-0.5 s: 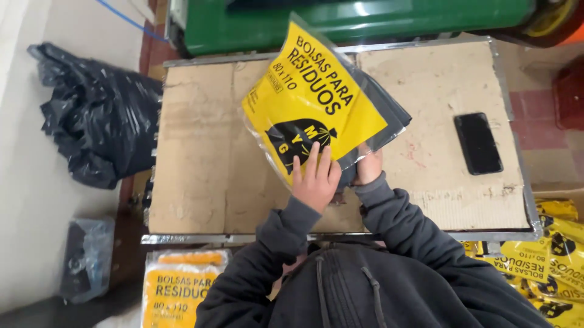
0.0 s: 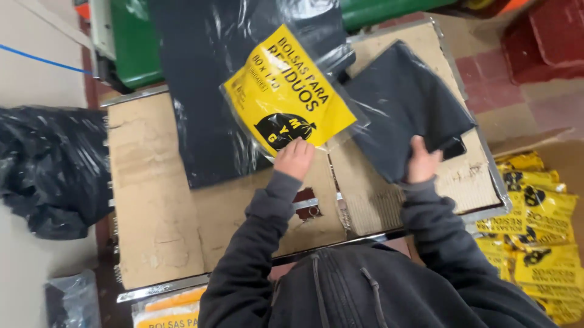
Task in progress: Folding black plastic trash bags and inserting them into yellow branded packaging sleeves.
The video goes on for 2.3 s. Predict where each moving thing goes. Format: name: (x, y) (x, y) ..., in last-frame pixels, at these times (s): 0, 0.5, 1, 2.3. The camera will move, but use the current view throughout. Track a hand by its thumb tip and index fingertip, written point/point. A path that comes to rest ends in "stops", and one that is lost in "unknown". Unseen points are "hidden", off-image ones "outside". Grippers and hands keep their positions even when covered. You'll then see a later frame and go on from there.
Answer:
yellow branded packaging sleeve: (288, 94) (280, 122) (278, 119) (267, 120)
folded black trash bags: (406, 109) (380, 207) (369, 186) (319, 183)
left hand: (307, 139)/(307, 146) (310, 158)/(314, 150) (303, 163)/(307, 142) (269, 182)/(263, 175)
right hand: (412, 132)/(427, 134) (418, 209)/(421, 200) (405, 186)/(405, 180) (336, 132)/(338, 128)

